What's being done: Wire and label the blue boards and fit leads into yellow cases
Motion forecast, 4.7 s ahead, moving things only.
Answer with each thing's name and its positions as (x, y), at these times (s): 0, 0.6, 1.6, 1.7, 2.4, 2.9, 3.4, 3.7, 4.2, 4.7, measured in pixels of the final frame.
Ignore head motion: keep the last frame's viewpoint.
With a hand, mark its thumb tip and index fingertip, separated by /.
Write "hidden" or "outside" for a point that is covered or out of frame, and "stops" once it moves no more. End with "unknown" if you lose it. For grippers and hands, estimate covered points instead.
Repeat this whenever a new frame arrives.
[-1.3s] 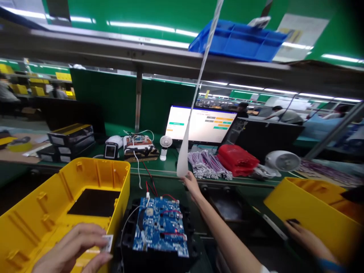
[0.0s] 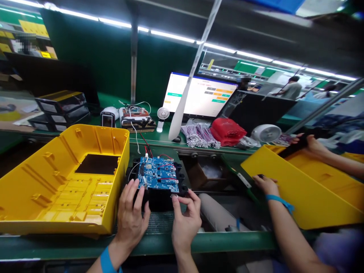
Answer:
blue circuit board on black battery pack: (158, 182) (156, 178) (159, 180) (159, 180) (160, 181) (157, 181) (162, 180) (188, 181) (218, 181) (213, 175)
yellow plastic case: (74, 180) (74, 180) (74, 180) (74, 180) (74, 180) (74, 180) (82, 184) (118, 185) (144, 187) (140, 182)
red and black test lead with white plug: (146, 149) (146, 149) (146, 147) (146, 146) (170, 142) (174, 158) (182, 147) (188, 140) (171, 143) (167, 146)
left hand: (145, 200)/(144, 188) (142, 199)/(142, 187) (144, 198)/(154, 187) (144, 199)/(155, 187) (143, 205)/(153, 189) (154, 239)/(160, 229) (155, 245)/(169, 228) (188, 249)/(190, 229) (209, 248)/(210, 222) (157, 232)/(172, 226)
right hand: (176, 197)/(176, 201) (160, 188)/(165, 183) (142, 151)/(148, 155) (141, 151)/(147, 155) (171, 142)/(170, 148) (179, 154)/(176, 162) (186, 142)/(185, 148) (189, 136)/(188, 144) (167, 144)/(167, 153) (162, 156)/(164, 161)

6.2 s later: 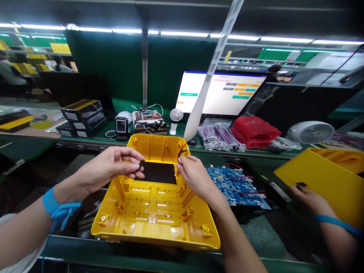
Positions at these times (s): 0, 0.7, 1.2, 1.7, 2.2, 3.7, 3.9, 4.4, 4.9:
small black plastic piece: (142, 163) hidden hidden hidden hidden (158, 184) stops
left hand: (142, 165)/(144, 159) (155, 175)/(158, 178) (153, 179)/(161, 180) (154, 180)/(160, 180) unknown
right hand: (178, 163)/(180, 170) (178, 165)/(179, 171) (181, 169)/(182, 174) stops

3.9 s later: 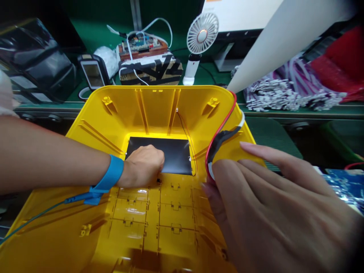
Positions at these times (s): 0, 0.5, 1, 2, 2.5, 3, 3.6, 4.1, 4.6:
red and black test lead with white plug: (219, 139) (219, 138) (219, 138) (219, 138) (219, 138) (218, 139) (220, 139) (228, 137) (234, 137)
left hand: (154, 180)/(154, 179) (153, 180)/(153, 179) (152, 180)/(154, 180) (146, 177)/(148, 177) (147, 177)/(152, 176) (152, 179)/(152, 173) (147, 181)/(152, 168) (157, 188)/(161, 189) unknown
right hand: (219, 186)/(221, 206) (219, 186)/(220, 206) (223, 190)/(222, 209) (221, 188)/(220, 207) (219, 190)/(222, 208) (220, 188)/(222, 204) (217, 183)/(210, 190) (220, 181)/(209, 176) (230, 184)/(211, 176)

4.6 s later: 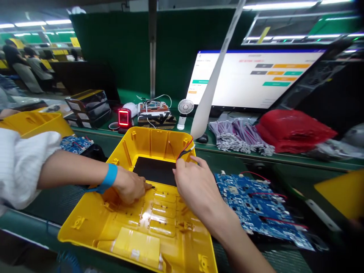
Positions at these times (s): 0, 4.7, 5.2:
red and black test lead with white plug: (185, 152) (137, 163) (119, 165)
blue circuit board on black battery pack: (77, 146) (77, 146) (71, 162)
right hand: (183, 170)/(179, 171) (146, 184)/(145, 183) (109, 186)/(111, 184)

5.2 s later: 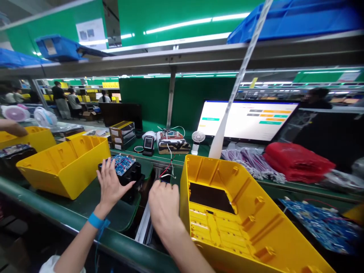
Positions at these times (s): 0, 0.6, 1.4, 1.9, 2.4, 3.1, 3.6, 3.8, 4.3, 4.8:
red and black test lead with white plug: (164, 175) (152, 188) (169, 192) (173, 201) (169, 201) (163, 200) (162, 202) (161, 204) (158, 202) (159, 201)
blue circuit board on black battery pack: (122, 173) (125, 174) (133, 173) stops
left hand: (133, 179)/(116, 160) (138, 181)/(124, 164) (166, 187)/(164, 178) (168, 191)/(171, 190) (171, 195)/(170, 185) (169, 194)/(172, 188) (170, 198)/(173, 195) (171, 199)/(173, 197) (173, 195)/(172, 194) (171, 190)/(171, 190)
right hand: (161, 189)/(157, 190) (141, 209)/(137, 207) (158, 218)/(153, 215) (169, 215)/(164, 210) unknown

